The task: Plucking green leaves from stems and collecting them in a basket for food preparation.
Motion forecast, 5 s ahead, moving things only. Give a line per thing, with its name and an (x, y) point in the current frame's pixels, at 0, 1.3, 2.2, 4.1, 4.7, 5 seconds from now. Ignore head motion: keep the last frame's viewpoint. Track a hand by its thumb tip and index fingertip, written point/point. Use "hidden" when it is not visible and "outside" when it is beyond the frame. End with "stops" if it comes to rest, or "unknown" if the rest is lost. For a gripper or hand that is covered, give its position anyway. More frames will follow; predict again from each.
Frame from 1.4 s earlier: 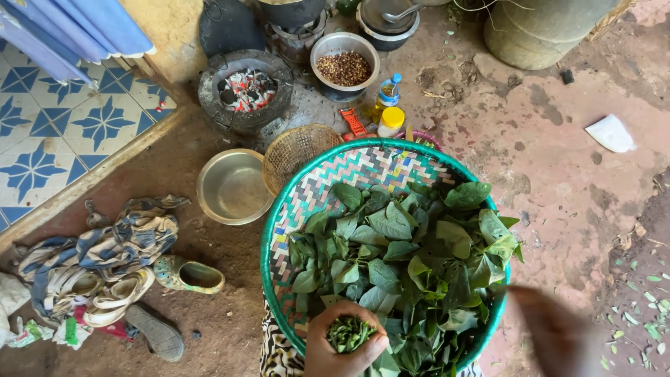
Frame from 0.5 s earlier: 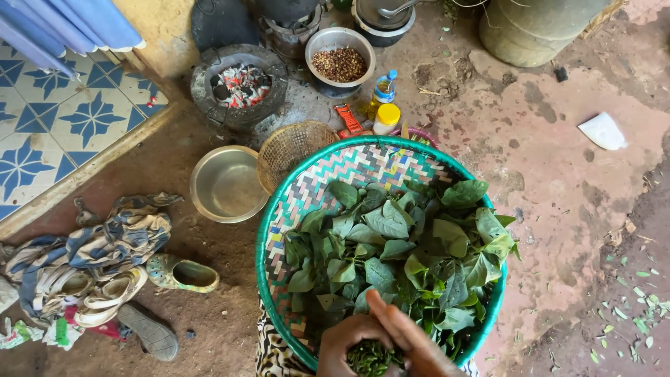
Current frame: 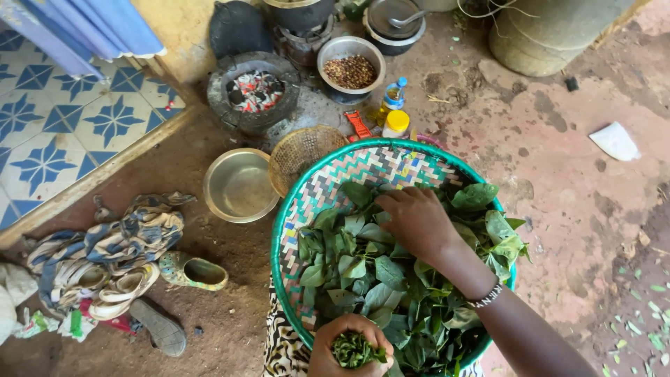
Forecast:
bunch of green leaves: (355, 350) (378, 343) (354, 328) (362, 323) (362, 325) (353, 321)
leafy green sprig: hidden (411, 365) (402, 344) hidden (393, 325) (402, 334)
left hand: (386, 352)/(375, 336) (401, 343)/(396, 329) (379, 325)/(377, 313) (397, 321)/(385, 305) (392, 326)/(368, 297) (382, 334)/(357, 297)
right hand: (389, 226)/(382, 204) (400, 312)/(405, 333) (385, 327)/(379, 327) (425, 318)/(424, 319) (392, 335)/(384, 304) (379, 335)/(381, 296)

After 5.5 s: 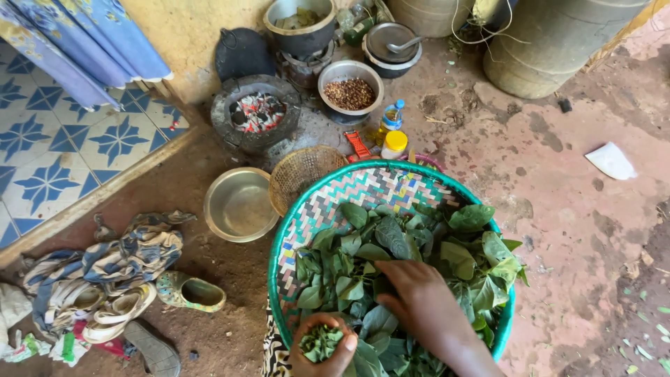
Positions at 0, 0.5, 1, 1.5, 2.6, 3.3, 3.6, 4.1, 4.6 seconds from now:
bunch of green leaves: (321, 342) (345, 354) (363, 365) (348, 363) outside (356, 364) (360, 370) (371, 370) (377, 369)
leafy green sprig: hidden (399, 322) (384, 340) (375, 341) (393, 362) (395, 368) (405, 365) (407, 361) hidden
left hand: (353, 331)/(339, 327) (341, 358)/(362, 341) outside/(379, 344) (380, 349)/(367, 344) outside (388, 357)/(375, 350) (381, 361)/(378, 354) (399, 357)/(391, 353) (411, 365)/(397, 351)
right hand: (378, 301)/(375, 262) (410, 321)/(402, 313) (394, 357)/(389, 348) (373, 359)/(383, 371) (401, 356)/(393, 373) (385, 366)/(396, 373) (386, 367)/(390, 361) (393, 355)/(400, 364) (625, 309)/(628, 286)

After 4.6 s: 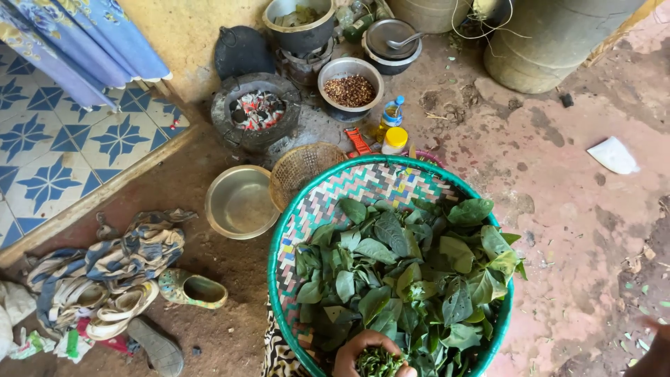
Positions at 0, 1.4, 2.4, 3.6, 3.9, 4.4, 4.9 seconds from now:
bunch of green leaves: (378, 362) (334, 365) (303, 369) (357, 367) (370, 373) (367, 371) (363, 367)
leafy green sprig: hidden hidden (371, 339) (385, 348) (397, 362) (399, 364) (400, 367)
left hand: (412, 359)/(398, 345) (343, 376)/(354, 346) (343, 372)/(328, 354) outside/(371, 345) outside/(382, 350) outside/(385, 353) (389, 371)/(381, 348)
right hand: (627, 304)/(630, 281) outside/(356, 365) (378, 331)/(374, 316) (395, 359)/(387, 362) (389, 357)/(380, 360) (402, 361)/(388, 370) (384, 369)/(378, 365)

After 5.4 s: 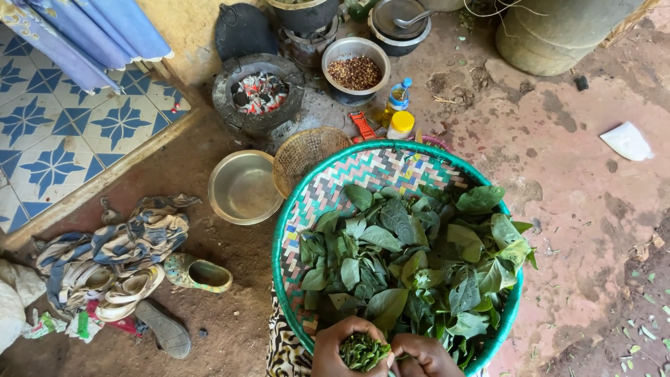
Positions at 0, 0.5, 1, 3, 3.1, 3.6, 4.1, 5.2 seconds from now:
bunch of green leaves: (362, 351) (351, 336) (366, 350) (353, 342) (340, 340) (359, 347) (297, 332) (354, 356)
leafy green sprig: (398, 361) (415, 348) (420, 363) hidden hidden hidden hidden hidden
left hand: (389, 350)/(380, 337) (379, 346)/(369, 331) (397, 350)/(388, 337) (387, 351)/(376, 330) (374, 345)/(359, 324) (399, 358)/(379, 330) (319, 330)/(305, 317) (387, 361)/(375, 339)
right hand: (395, 353)/(388, 365) (391, 361)/(388, 343) (396, 351)/(399, 361) (415, 368)/(384, 315) (398, 357)/(379, 324) (389, 350)/(386, 348) (373, 282)/(373, 257) (419, 303)/(426, 295)

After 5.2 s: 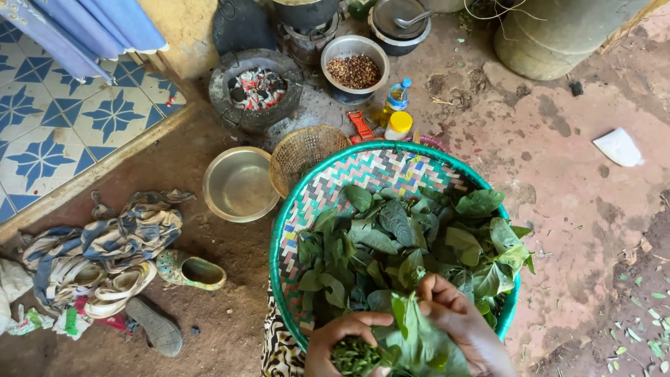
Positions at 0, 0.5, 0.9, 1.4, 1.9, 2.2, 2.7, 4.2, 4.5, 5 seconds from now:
bunch of green leaves: (355, 356) (355, 337) (328, 324) (306, 328) (294, 329) (292, 328) (301, 329) (376, 359) (389, 362) (375, 356)
broad-leaved green sprig: (417, 335) (402, 337) (392, 321) (417, 293) (427, 203) stops
left hand: (388, 361)/(376, 339) (385, 347)/(378, 323) (356, 325)/(342, 309) (336, 322)/(318, 312) (323, 326)/(307, 314) (320, 321)/(304, 312) (331, 323)/(313, 314) (403, 375)/(395, 319) (401, 374)/(396, 326) (400, 367)/(391, 308)
right hand: (419, 304)/(425, 296) (403, 306)/(403, 305) (407, 346)/(395, 289) (432, 297)/(424, 279) (423, 254)/(412, 242) (406, 337)/(366, 311) (450, 266)/(433, 237) (405, 336)/(391, 338) (402, 334)/(403, 337) (394, 327)/(390, 317)

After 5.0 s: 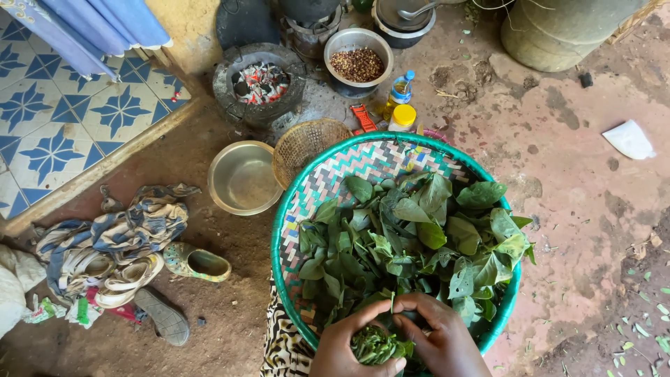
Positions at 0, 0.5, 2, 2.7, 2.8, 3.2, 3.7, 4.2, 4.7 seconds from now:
bunch of green leaves: (376, 346) (367, 332) (365, 347) (375, 355) (376, 355) (370, 353) (371, 353) (374, 353) (355, 337)
leafy green sprig: (394, 308) (388, 309) (394, 314) (407, 309) (409, 311) (412, 313) (421, 316) (423, 329) hidden
left hand: (400, 357)/(392, 299) (391, 337)/(386, 320) (387, 358)/(394, 301) (395, 376)/(400, 306) (394, 374)/(401, 306) (398, 364)/(397, 305) (400, 364)/(399, 309) (397, 363)/(399, 310) (384, 345)/(382, 318)
right hand: (395, 319)/(391, 309) (393, 331)/(390, 317) (406, 315)/(388, 304) (403, 308)/(391, 316) (405, 311)/(395, 311) (405, 319)/(399, 311) (413, 312)/(405, 318) (417, 318)/(411, 335) unknown

